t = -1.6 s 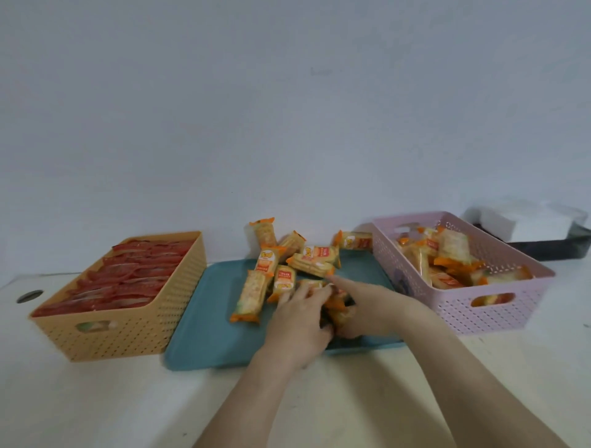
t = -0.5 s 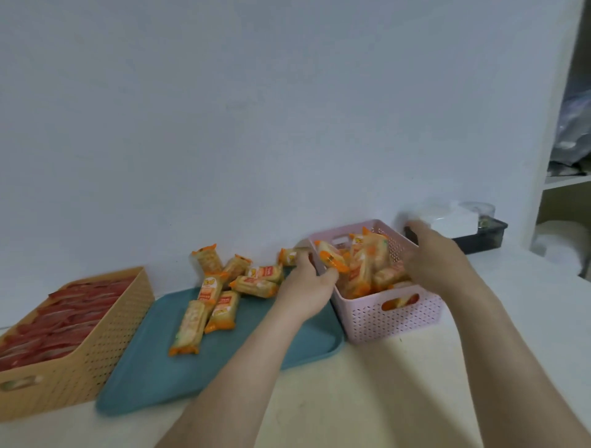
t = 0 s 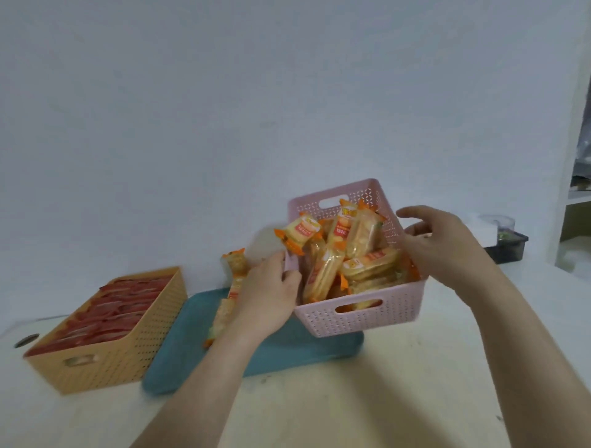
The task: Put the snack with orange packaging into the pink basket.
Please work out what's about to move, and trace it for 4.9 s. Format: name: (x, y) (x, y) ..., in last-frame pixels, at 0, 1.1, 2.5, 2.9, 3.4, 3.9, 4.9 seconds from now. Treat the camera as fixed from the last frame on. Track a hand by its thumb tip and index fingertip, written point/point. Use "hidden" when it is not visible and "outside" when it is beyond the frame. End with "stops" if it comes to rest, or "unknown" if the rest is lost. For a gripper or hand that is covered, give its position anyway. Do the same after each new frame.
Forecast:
pink perforated basket: (356, 263) (152, 415) stops
orange snack packet: (300, 231) (65, 360) stops
orange snack packet: hidden hidden hidden hidden (183, 395) (191, 392) outside
orange snack packet: hidden hidden hidden hidden (182, 390) (171, 409) outside
left hand: (293, 263)/(296, 269) (217, 395)/(220, 340) (204, 387)/(221, 391) (227, 374)/(219, 367) (212, 386)/(216, 345) (237, 379)/(238, 350) (236, 368)/(199, 401)
right hand: (394, 230)/(390, 211) (253, 389)/(243, 365) (239, 357)/(239, 332) (239, 345)/(242, 325) (228, 374)/(230, 343) (206, 306)/(225, 297) (230, 365)/(258, 376)

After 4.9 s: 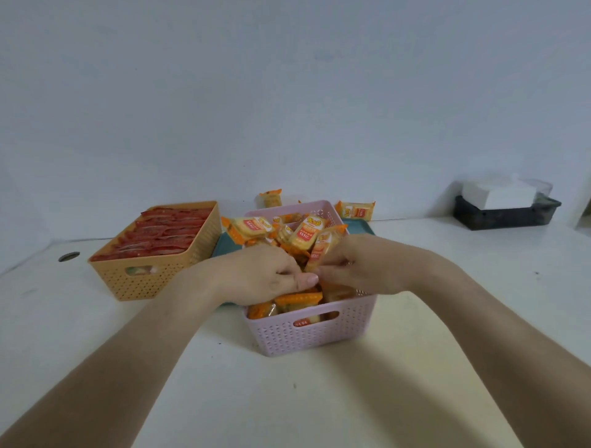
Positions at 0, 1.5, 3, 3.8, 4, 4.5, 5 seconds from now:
left hand: (318, 275)/(286, 297) (306, 298)/(314, 277) (302, 285)/(304, 277) (300, 263)/(296, 285) (296, 275)/(315, 287) (293, 287)/(307, 291) (284, 278)/(283, 280)
right hand: (311, 273)/(330, 286) (347, 257)/(317, 239) (297, 279)/(296, 289) (314, 261)/(333, 266) (332, 248)/(312, 248) (317, 274)/(308, 259) (324, 270)/(307, 263)

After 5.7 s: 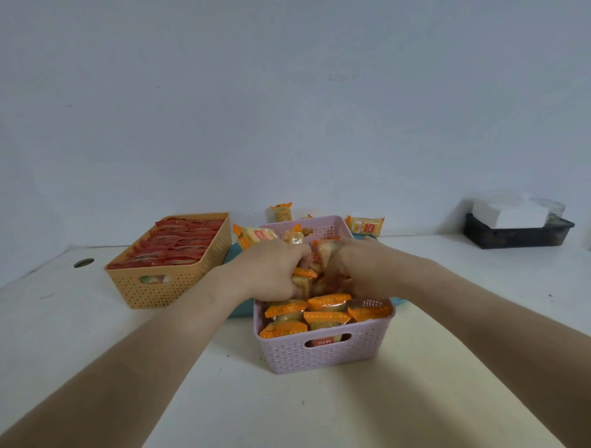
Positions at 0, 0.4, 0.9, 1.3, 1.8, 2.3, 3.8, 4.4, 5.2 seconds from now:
orange snack packet: (257, 237) (257, 237) (257, 237) (257, 237) (257, 237) (257, 237) (257, 237) (257, 237) (274, 247)
left hand: (304, 292)/(305, 269) (311, 290)/(317, 275) (324, 297)/(328, 286) (338, 255)/(342, 251) (349, 283)/(360, 275) (325, 300)/(298, 316) (307, 300)/(317, 286) (292, 299)/(306, 299) (266, 245)/(267, 235)
right hand: (337, 285)/(326, 286) (332, 294)/(318, 283) (343, 299)/(321, 286) (363, 284)/(345, 281) (346, 272)/(345, 257) (364, 281)/(348, 283) (311, 287)/(304, 277) (324, 286)/(299, 301) (292, 253)/(289, 251)

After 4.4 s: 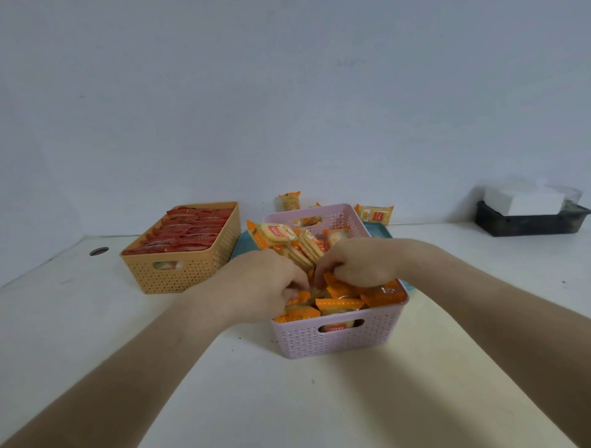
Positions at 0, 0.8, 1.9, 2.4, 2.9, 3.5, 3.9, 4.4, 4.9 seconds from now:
orange snack packet: (273, 234) (285, 232) (296, 285) (296, 284) (296, 287) stops
orange snack packet: hidden hidden hidden hidden hidden hidden (310, 222) (316, 260) (325, 267)
orange snack packet: hidden hidden hidden hidden hidden hidden hidden (346, 233) (355, 245)
left hand: (303, 283)/(317, 284) (277, 230)/(278, 221) (311, 274)/(305, 289) (300, 263)/(305, 269) (309, 258)/(297, 279) (314, 231)/(309, 220) (314, 226)/(319, 193) (326, 255)/(331, 246) (327, 236)/(333, 242)
right hand: (334, 271)/(309, 285) (302, 238)/(300, 236) (309, 240)/(314, 229) (317, 245)/(309, 246) (309, 280)/(308, 279) (328, 266)/(312, 220) (325, 264)/(324, 221) (349, 220)/(324, 195) (344, 238)/(332, 227)

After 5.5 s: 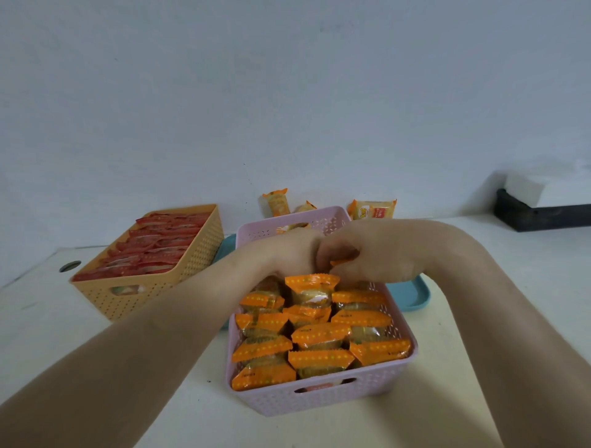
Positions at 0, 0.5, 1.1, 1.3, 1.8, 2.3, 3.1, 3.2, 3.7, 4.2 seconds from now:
orange snack packet: (349, 270) (345, 275) (350, 281) (346, 273) (348, 275) (354, 282) hidden hidden hidden hidden
left hand: (321, 272)/(330, 274) (317, 265)/(316, 250) (332, 263)/(338, 269) (330, 254)/(342, 247) (310, 278)/(306, 288) (303, 273)/(304, 241) (277, 251)/(308, 233) (273, 261)/(285, 260) (263, 277)/(267, 265) (275, 286)/(292, 249)
right hand: (324, 275)/(313, 277) (310, 284)/(315, 279) (327, 270)/(329, 259) (324, 281)/(321, 257) (341, 287)/(309, 266) (310, 262)/(301, 255) (298, 276)/(295, 278) (304, 276)/(303, 283) (306, 276)/(298, 275) (303, 277)/(298, 278)

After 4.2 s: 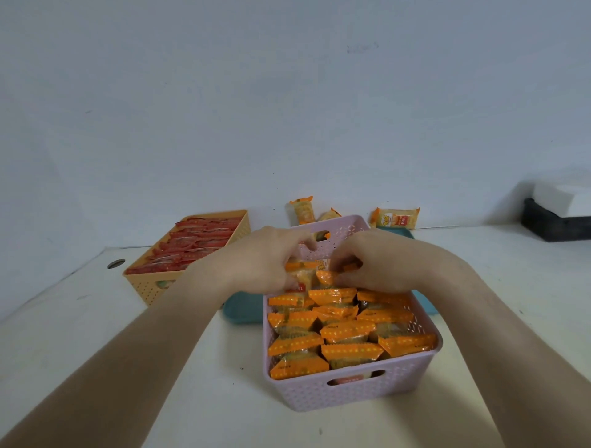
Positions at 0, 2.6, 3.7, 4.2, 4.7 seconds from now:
orange snack packet: (303, 211) (303, 211) (303, 211) (306, 208) (273, 194)
orange snack packet: (395, 218) (395, 218) (395, 218) (362, 209) (357, 217)
bunch of orange snack packets: hidden (366, 208) (352, 253) stops
bunch of orange snack packets: hidden (297, 216) (317, 265) stops
left hand: (303, 284)/(318, 250) (301, 227)/(299, 206) (294, 218)/(301, 212) (314, 222)/(320, 218) (267, 274)/(272, 269)
right hand: (329, 276)/(324, 277) (357, 229)/(360, 228) (395, 230)/(395, 198) (361, 216)/(369, 206) (361, 232)/(367, 231)

